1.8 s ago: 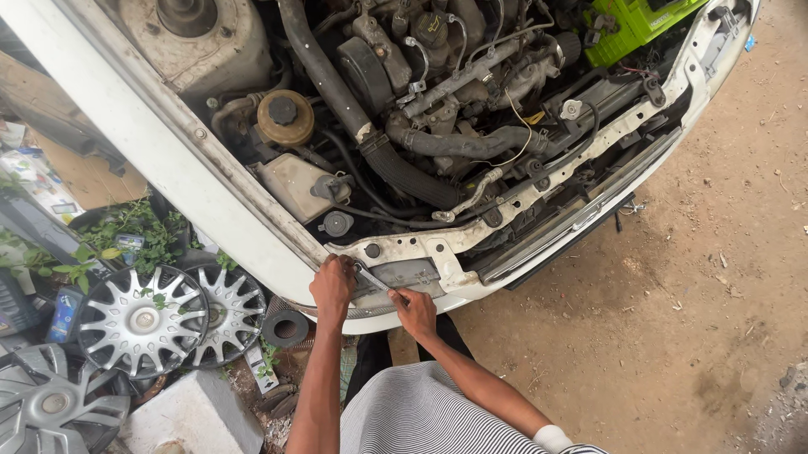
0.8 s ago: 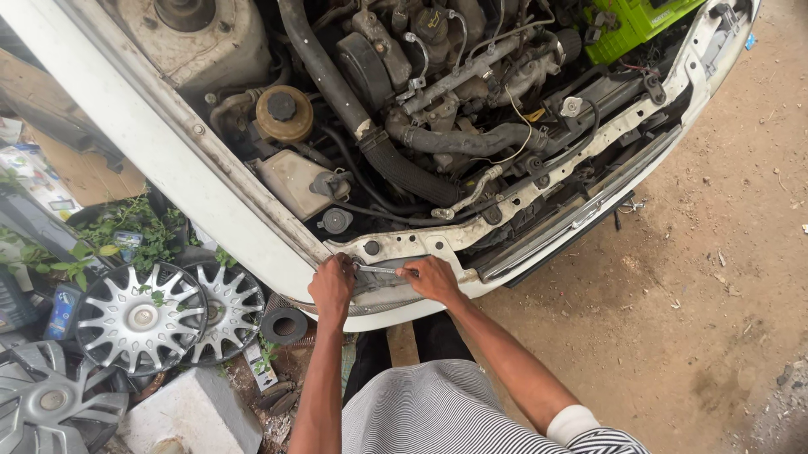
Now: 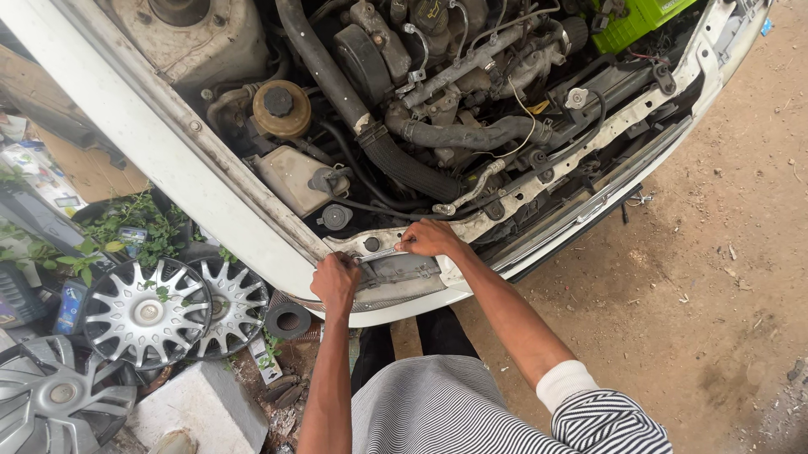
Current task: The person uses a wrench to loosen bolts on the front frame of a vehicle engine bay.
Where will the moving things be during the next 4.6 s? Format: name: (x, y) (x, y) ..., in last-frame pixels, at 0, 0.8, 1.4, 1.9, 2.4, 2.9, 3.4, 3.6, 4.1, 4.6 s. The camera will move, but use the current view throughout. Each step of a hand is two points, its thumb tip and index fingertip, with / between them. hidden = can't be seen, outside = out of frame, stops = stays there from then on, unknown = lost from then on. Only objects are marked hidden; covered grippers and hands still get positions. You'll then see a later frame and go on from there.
silver ring wrench: (396, 250) (399, 260) (377, 300) (393, 288) (396, 289) (397, 255) (398, 253) (397, 253) (395, 243) (373, 300)
right hand: (396, 251)/(405, 250) (398, 262)/(408, 262) (379, 300)/(385, 317) (391, 287)/(398, 291) (398, 290)/(403, 295) (399, 256)/(407, 255) (402, 254)/(411, 252) (399, 254)/(407, 252) (396, 246)/(405, 243) (373, 302)/(373, 319)

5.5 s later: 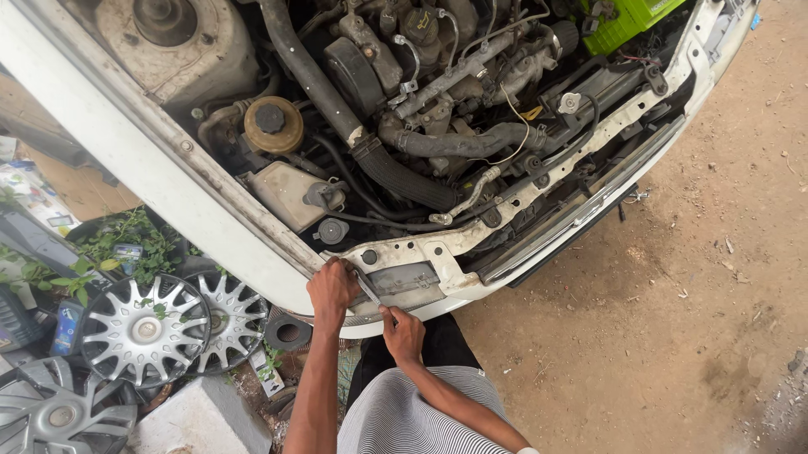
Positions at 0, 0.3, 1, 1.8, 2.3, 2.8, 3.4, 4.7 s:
silver ring wrench: (380, 306) (368, 312) (394, 269) (392, 280) (375, 305) (383, 299) (390, 256) (379, 302)
right hand: (382, 307)/(388, 317) (369, 315)/(372, 331) (395, 271)/(407, 270) (393, 282)/(398, 285) (377, 305)/(382, 321) (386, 297)/(398, 314) (392, 257)/(401, 252) (380, 303)/(387, 315)

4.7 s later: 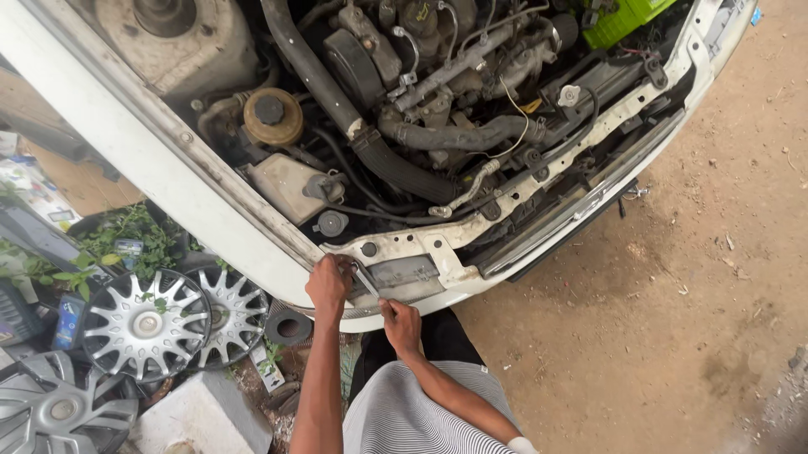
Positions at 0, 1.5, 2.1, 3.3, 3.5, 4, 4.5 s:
silver ring wrench: (379, 299) (384, 290) (372, 301) (390, 254) (386, 248) (380, 239) (392, 281)
right hand: (380, 300)/(387, 312) (385, 289)/(392, 308) (375, 304)/(374, 319) (392, 256)/(399, 254) (388, 249)/(395, 239) (379, 238)/(389, 232) (394, 283)/(399, 288)

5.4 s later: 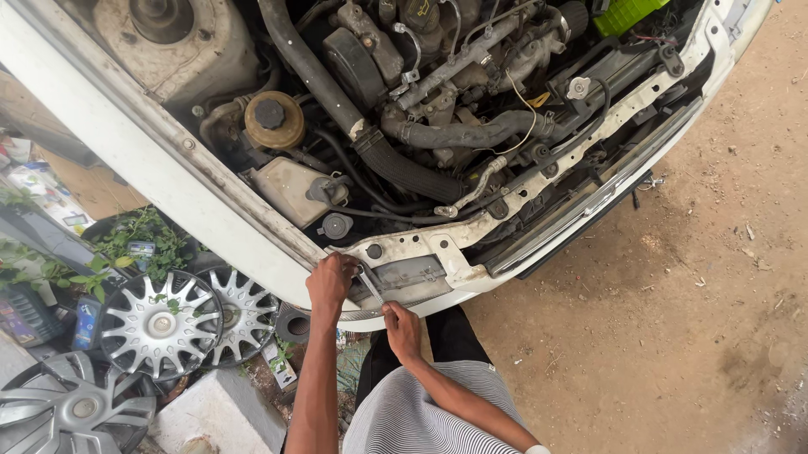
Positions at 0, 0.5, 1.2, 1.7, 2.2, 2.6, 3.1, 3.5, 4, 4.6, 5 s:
silver ring wrench: (380, 301) (370, 298) (387, 246) (364, 312) (376, 307) (361, 305) (398, 259) (390, 247) (372, 302) (355, 306) (387, 290)
left hand: (352, 266)/(353, 264) (338, 264)/(339, 263) (353, 266)/(342, 268) (356, 266)/(351, 264) (355, 271)/(356, 265) (342, 266)/(342, 264) (356, 268)/(351, 269) (354, 268)/(350, 267) (352, 265)/(344, 263) (344, 267)/(351, 261) (329, 268)/(330, 257)
right hand: (386, 305)/(384, 312) (375, 303)/(374, 302) (388, 249)/(398, 238) (364, 316)/(356, 329) (379, 312)/(376, 322) (365, 312)/(360, 323) (401, 262)/(408, 261) (391, 247)/(398, 244) (375, 307)/(377, 311) (358, 313)/(353, 321) (386, 293)/(393, 296)

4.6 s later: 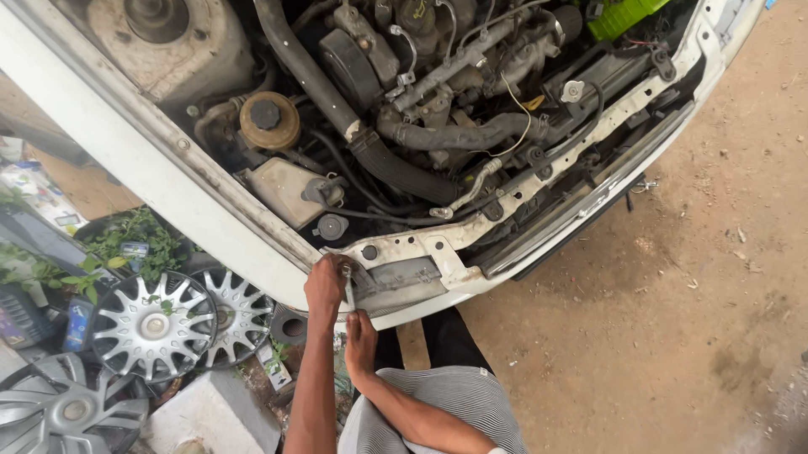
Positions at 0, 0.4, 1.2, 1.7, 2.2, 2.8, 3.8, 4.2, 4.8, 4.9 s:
silver ring wrench: (351, 308) (383, 292) (387, 258) (351, 308) (349, 314) (358, 311) (341, 315) stops
left hand: (340, 269)/(347, 263) (326, 270)/(326, 258) (347, 270)/(340, 268) (350, 268)/(343, 267) (341, 264)/(341, 261) (350, 275)/(348, 264) (357, 269)/(351, 264) (351, 266)/(339, 266) stops
right hand: (354, 315)/(349, 323) (382, 295)/(389, 298) (388, 256)/(396, 253) (351, 308)/(338, 314) (347, 315)/(340, 325) (360, 317)/(353, 327) (343, 312)/(331, 323) (467, 250)/(464, 250) (539, 192)/(543, 169) (546, 193)/(544, 173)

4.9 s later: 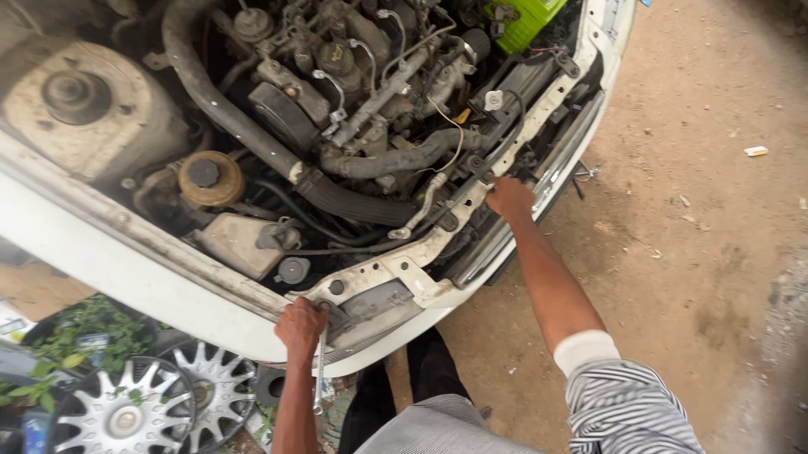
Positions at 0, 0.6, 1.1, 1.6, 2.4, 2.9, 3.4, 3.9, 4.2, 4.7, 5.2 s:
silver ring wrench: (321, 361) (327, 349) (359, 332) (326, 351) (325, 355) (350, 339) (360, 326) (367, 311) (371, 303) (367, 295) (356, 329)
left hand: (323, 308)/(311, 311) (327, 302)/(316, 303) (325, 302)/(322, 300) (322, 301)/(316, 300) (334, 311)/(317, 311) (339, 309)/(320, 313) (321, 304)/(323, 297) (323, 305)/(320, 300) (326, 308)/(324, 298) (319, 307)/(317, 298) (315, 302)/(315, 299)
right hand: (496, 195)/(491, 177) (328, 358)/(320, 369) (363, 334)/(367, 347) (326, 352)/(320, 368) (322, 354)/(320, 365) (350, 343)/(350, 350) (357, 328)/(369, 334) (361, 309)/(371, 306) (370, 305)/(378, 300) (365, 298)/(372, 296) (355, 328)/(356, 330)

